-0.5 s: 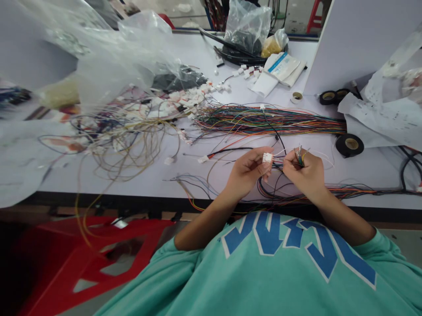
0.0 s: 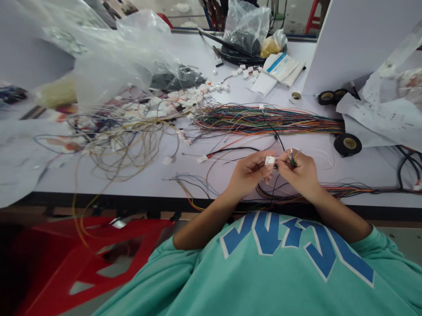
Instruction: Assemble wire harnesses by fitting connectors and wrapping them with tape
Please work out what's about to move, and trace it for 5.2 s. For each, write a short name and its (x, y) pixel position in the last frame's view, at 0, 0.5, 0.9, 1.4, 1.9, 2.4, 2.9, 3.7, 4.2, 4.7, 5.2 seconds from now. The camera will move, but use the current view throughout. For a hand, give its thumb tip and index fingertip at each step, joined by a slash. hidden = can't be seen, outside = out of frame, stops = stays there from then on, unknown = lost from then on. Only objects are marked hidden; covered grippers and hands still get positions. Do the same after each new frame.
bundle of multicolored wires with black sleeve: (292, 163) (304, 153) (274, 179) (266, 192) (277, 180) (286, 177) (285, 184) (282, 192) (281, 194) (283, 189) (282, 178)
white and orange connector with white lead: (270, 162) (232, 141) (245, 147) (245, 174) (248, 187) (251, 174) (252, 181) (254, 186) (257, 186) (259, 186) (256, 175)
left hand: (276, 168)/(277, 158) (242, 140)/(234, 134) (254, 162)/(260, 160) (265, 180)/(257, 183) (263, 179)/(257, 181) (253, 174)/(256, 161) (252, 189)/(261, 170) (257, 197)/(267, 176) (259, 196)/(270, 179) (262, 195)/(269, 179) (261, 183)/(263, 166)
right hand: (280, 164)/(284, 171) (305, 139)/(296, 151) (257, 195)/(273, 194) (261, 204)/(268, 204) (261, 191)/(272, 182) (273, 178)/(275, 182) (275, 182)/(270, 184) (273, 188)/(269, 192) (273, 188)/(268, 193) (274, 187)/(271, 194) (271, 180)/(267, 183)

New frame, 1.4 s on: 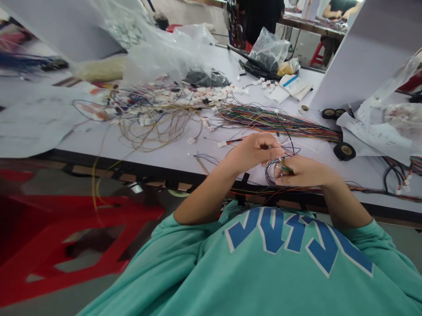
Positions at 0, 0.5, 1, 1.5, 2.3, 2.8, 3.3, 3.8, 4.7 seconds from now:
bundle of multicolored wires with black sleeve: (284, 168) (294, 157) (300, 158) (297, 164) (296, 169) (294, 171) (296, 168) (296, 159) (289, 139)
white and orange connector with white lead: (270, 149) (270, 162) (273, 152) (274, 156) (277, 158) (279, 160) (279, 161) (277, 153) (274, 136)
left hand: (287, 154)/(277, 159) (284, 154)/(276, 159) (276, 151)/(277, 143) (276, 160)/(281, 150) (282, 163)/(287, 154) (283, 164)/(287, 158) (284, 165)/(285, 159) (283, 157)/(282, 149) (288, 136)/(284, 139)
right hand: (276, 179)/(281, 181) (282, 162)/(287, 161) (290, 157)/(290, 162) (290, 162)/(285, 164) (289, 165)/(285, 169) (288, 165)/(284, 169) (289, 166)/(285, 171) (288, 159)/(283, 163) unknown

